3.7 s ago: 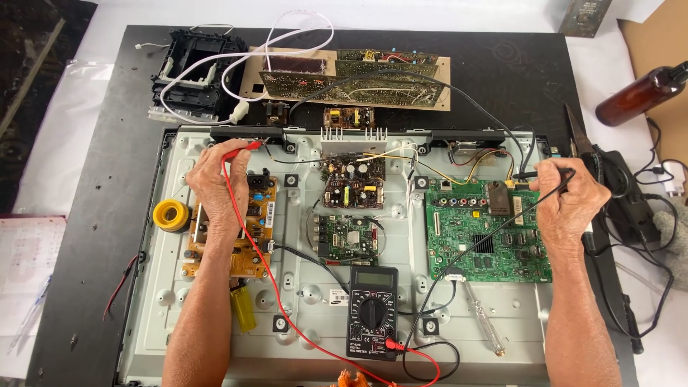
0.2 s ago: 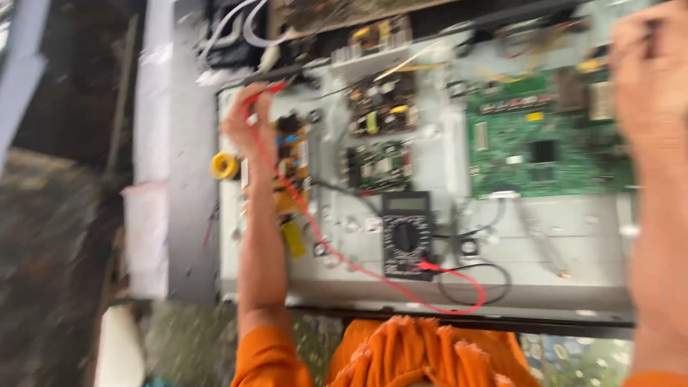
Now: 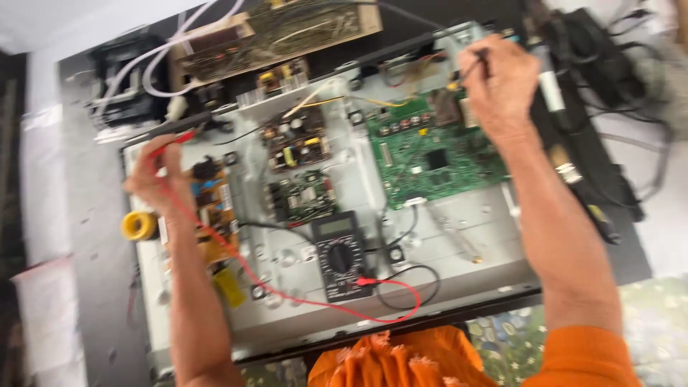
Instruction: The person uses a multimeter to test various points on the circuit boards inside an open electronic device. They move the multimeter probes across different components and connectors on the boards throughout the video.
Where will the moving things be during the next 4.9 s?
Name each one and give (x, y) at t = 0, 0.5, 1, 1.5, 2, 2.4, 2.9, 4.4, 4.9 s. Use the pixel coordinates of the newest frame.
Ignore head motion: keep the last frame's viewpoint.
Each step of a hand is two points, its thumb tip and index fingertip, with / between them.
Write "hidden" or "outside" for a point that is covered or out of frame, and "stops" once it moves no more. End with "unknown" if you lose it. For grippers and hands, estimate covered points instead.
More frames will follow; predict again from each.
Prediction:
left hand: (172, 144)/(172, 141) (171, 147)/(171, 144) (169, 144)/(171, 141) (166, 142)/(173, 141) (172, 142)/(172, 138) (172, 142)/(172, 139) (174, 143)/(174, 139) (155, 147)/(164, 147) (164, 143)/(167, 143)

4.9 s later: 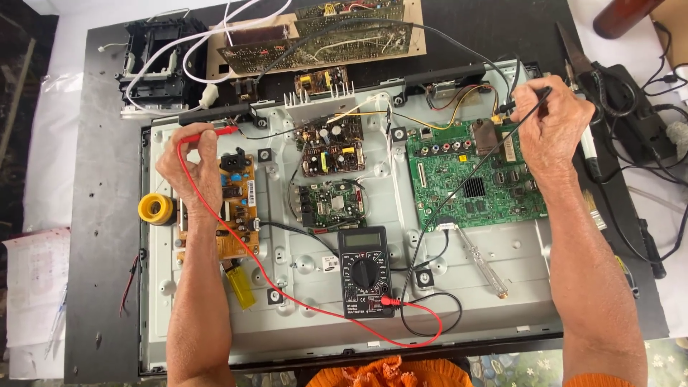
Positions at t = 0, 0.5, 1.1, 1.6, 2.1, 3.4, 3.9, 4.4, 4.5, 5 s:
red multimeter probe: (210, 134) (211, 136) (276, 165) (292, 150) (286, 150) (287, 151) (287, 153) (287, 153) (284, 154) (308, 198)
black multimeter probe: (521, 102) (520, 104) (520, 104) (520, 105) (521, 104) (520, 106) (520, 107) (522, 104) (524, 103) (447, 160)
left hand: (209, 131)/(211, 131) (211, 131)/(214, 131) (285, 163)/(285, 161) (299, 151)/(298, 144) (294, 150)/(293, 145) (295, 154)/(294, 147) (295, 153)/(294, 148) (296, 154)/(294, 148) (293, 155)/(292, 149) (318, 199)/(317, 192)
right hand: (527, 84)/(518, 100) (525, 84)/(519, 99) (526, 84)/(519, 98) (526, 84)/(519, 100) (525, 84)/(520, 98) (524, 86)/(520, 97) (527, 85)/(519, 101) (527, 84)/(521, 99) (530, 82)/(524, 95) (445, 152)/(440, 153)

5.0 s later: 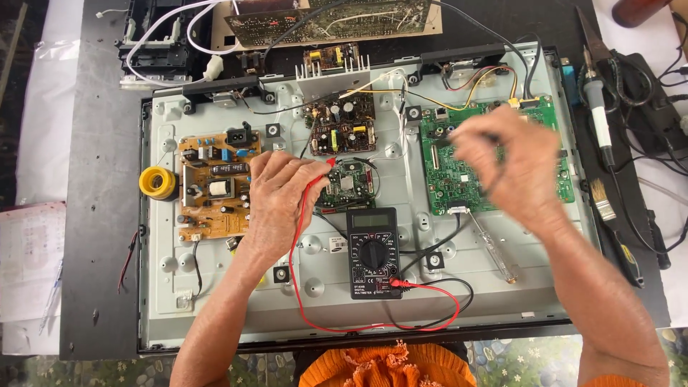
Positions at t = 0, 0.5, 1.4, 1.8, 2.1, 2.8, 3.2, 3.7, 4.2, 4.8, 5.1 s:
black multimeter probe: (468, 139) (400, 168) (401, 166) (404, 170) (401, 170) stops
right hand: (466, 130)/(461, 132) (401, 170)/(393, 160) (401, 167)/(394, 161) (402, 169)/(397, 167) (399, 171)/(394, 165) (397, 169)/(394, 164) (400, 170)/(396, 164) (396, 169)/(392, 161) stops

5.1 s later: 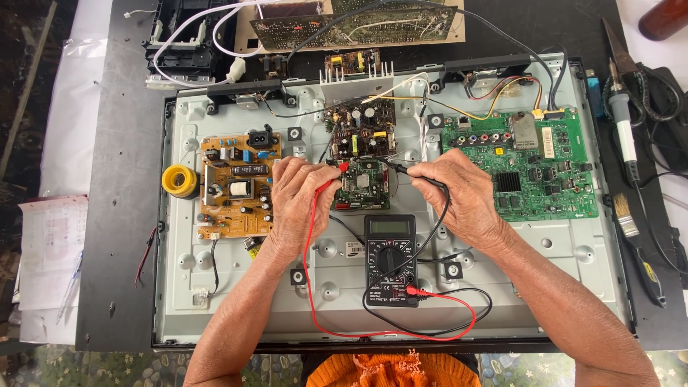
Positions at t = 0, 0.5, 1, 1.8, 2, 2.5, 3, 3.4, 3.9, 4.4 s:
red multimeter probe: (332, 177) (332, 178) (331, 178) (333, 177) (332, 177) (329, 177) (224, 218) (186, 273) (190, 269) (201, 265)
black multimeter probe: (419, 175) (419, 176) (419, 175) (420, 176) (420, 175) (418, 175) (423, 175) (454, 171) (469, 167) (488, 163)
left hand: (340, 181)/(340, 172) (340, 180)/(340, 173) (339, 181)/(339, 174) (340, 181)/(341, 173) (339, 183)/(341, 173) (337, 181)/(338, 171) (229, 227)/(231, 212) (184, 277)/(185, 268) (192, 268)/(189, 265) (206, 263)/(196, 265)
right hand: (414, 177)/(410, 169) (414, 178)/(411, 171) (416, 177)/(412, 170) (415, 176)/(412, 169) (415, 176)/(412, 170) (413, 176)/(410, 169) (418, 175)/(414, 170) (462, 165)/(454, 168) (480, 168)/(470, 160) (503, 169)/(493, 156)

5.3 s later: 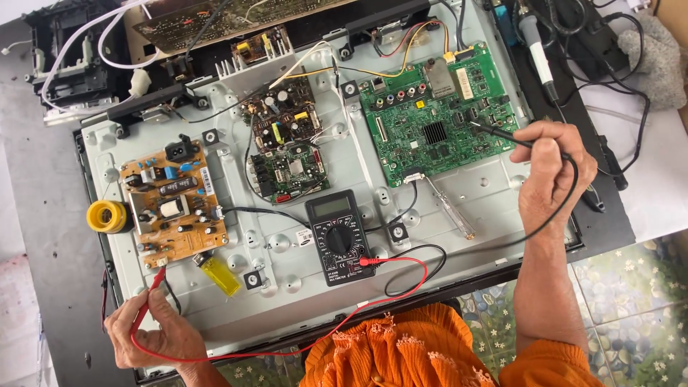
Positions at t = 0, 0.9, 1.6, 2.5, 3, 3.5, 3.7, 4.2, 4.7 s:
red multimeter probe: (151, 296) (151, 297) (152, 297) (146, 297) (143, 296) (140, 299) (140, 298) (143, 299) (197, 277)
black multimeter probe: (518, 141) (472, 195) (457, 199) (452, 197) stops
left hand: (151, 288)/(142, 295) (149, 292)/(142, 297) (149, 293)/(143, 300) (145, 297)/(139, 299) (142, 294)/(138, 297) (138, 301)/(131, 304) (139, 301)/(133, 303) (140, 299)/(134, 304) (201, 281)/(192, 284)
right hand: (547, 142)/(520, 135) (456, 198)/(465, 187) (446, 198)/(448, 192) stops

